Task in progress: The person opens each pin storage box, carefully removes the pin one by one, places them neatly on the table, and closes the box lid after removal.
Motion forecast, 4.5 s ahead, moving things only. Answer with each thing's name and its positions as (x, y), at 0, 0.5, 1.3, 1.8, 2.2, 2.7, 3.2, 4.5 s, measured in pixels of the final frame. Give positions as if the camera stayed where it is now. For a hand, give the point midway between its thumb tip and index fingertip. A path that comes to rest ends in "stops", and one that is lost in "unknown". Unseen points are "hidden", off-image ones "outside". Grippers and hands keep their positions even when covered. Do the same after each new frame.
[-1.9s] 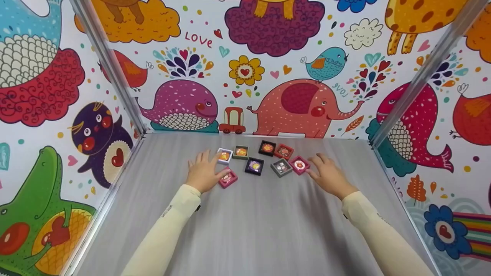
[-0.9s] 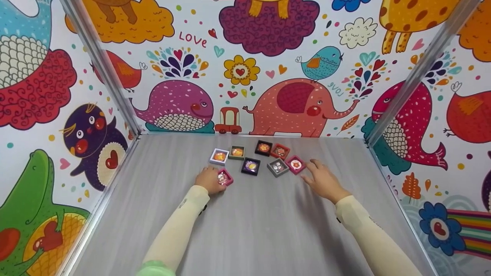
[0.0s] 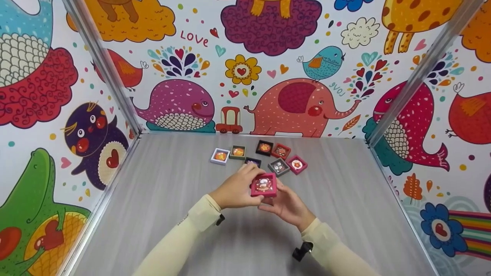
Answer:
pink pin box: (264, 185) (266, 191) (267, 190) (266, 189) (268, 189) (260, 188) (257, 189) (220, 199)
red round cartoon pin: (264, 185) (266, 191) (265, 190) (264, 189) (269, 188) (262, 188) (262, 190) (307, 169)
left hand: (266, 190) (275, 197) (277, 196) (275, 190) (262, 182) (254, 182) (254, 184) (213, 198)
right hand: (271, 182) (269, 188) (270, 190) (270, 189) (273, 186) (261, 186) (255, 197) (300, 175)

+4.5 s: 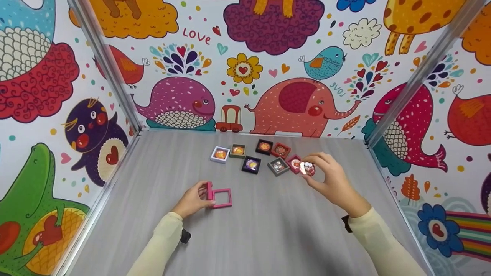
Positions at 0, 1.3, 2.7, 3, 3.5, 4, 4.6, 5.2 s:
pink pin box: (295, 164) (295, 164) (296, 162) (297, 162) (295, 158) (284, 165) (265, 183) (265, 182)
red round cartoon pin: (307, 168) (311, 203) stops
white pin with red flower: (295, 163) (295, 163) (297, 161) (298, 161) (296, 158) (284, 165) (265, 183) (265, 182)
left hand: (212, 195) (210, 191) (208, 193) (207, 193) (206, 193) (211, 184) (257, 187) (258, 186)
right hand: (301, 174) (310, 210) (296, 168) (297, 168) (296, 166) (284, 174) (267, 190) (270, 178)

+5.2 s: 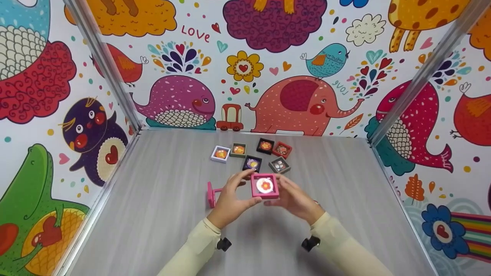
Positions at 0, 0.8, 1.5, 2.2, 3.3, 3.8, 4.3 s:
pink pin box: (265, 186) (264, 196) (263, 211) (263, 215) (265, 208) (258, 207) (249, 202)
white pin with red flower: (265, 186) (264, 196) (262, 211) (262, 215) (268, 207) (261, 207) (273, 200)
left hand: (259, 187) (261, 198) (270, 217) (271, 221) (257, 206) (252, 205) (241, 200)
right hand: (271, 179) (267, 197) (265, 209) (266, 215) (272, 205) (262, 208) (269, 205)

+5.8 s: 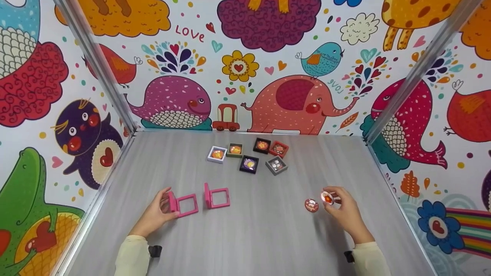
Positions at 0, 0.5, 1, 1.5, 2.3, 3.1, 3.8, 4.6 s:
gray pin box: (276, 165) (276, 165) (276, 165) (275, 164) (277, 160) (263, 161) (267, 154) (269, 154)
dark pin with white figures: (276, 164) (276, 164) (276, 164) (275, 164) (278, 160) (263, 161) (267, 154) (270, 155)
left hand: (174, 204) (168, 202) (172, 205) (179, 214) (199, 160) (262, 163) (270, 159) (277, 160)
right hand: (323, 200) (326, 208) (309, 186) (278, 168) (280, 165) (264, 163) (271, 152) (272, 154)

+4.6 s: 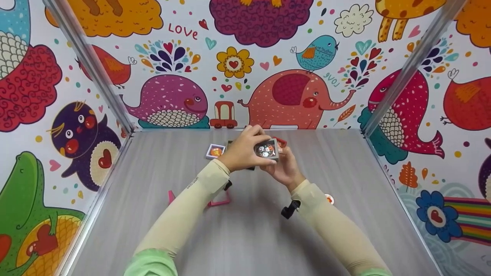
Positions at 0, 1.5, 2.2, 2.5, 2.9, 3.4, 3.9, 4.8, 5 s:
gray pin box: (266, 150) (251, 154) (198, 234) (190, 239) stops
dark pin with white figures: (266, 151) (257, 153) (304, 137) (312, 140) (321, 157) (322, 177) (323, 182) stops
purple and yellow pin: (247, 160) (247, 160) (247, 160) (247, 160) (247, 160) (247, 160) (247, 160) (248, 165) (252, 173)
left hand: (275, 156) (251, 150) (192, 232) (183, 240) (182, 237) (172, 223) (171, 221) (185, 201) (202, 193)
right hand: (269, 149) (256, 154) (298, 141) (304, 145) (315, 164) (317, 184) (264, 163) (253, 168) (254, 177)

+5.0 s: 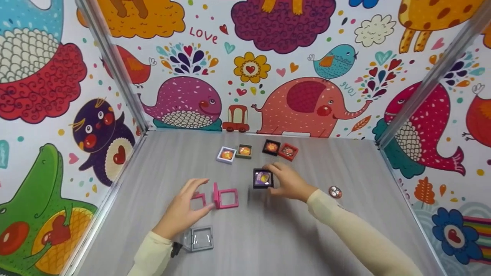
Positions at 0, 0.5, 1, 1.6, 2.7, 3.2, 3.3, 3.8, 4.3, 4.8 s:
black pin box: (263, 179) (261, 176) (267, 175) (269, 174) (265, 169) (262, 197) (254, 212) (243, 232) stops
purple and yellow pin: (263, 179) (261, 176) (264, 175) (267, 174) (267, 169) (282, 162) (288, 157) (301, 150) (310, 163) (312, 184)
left hand: (213, 195) (262, 183) (269, 180) (274, 180) (262, 165) (254, 196) (248, 212) (238, 231) (238, 227) (234, 213)
right hand: (265, 182) (262, 178) (267, 170) (269, 169) (265, 172) (274, 164) (281, 161) (295, 153) (304, 167) (312, 190)

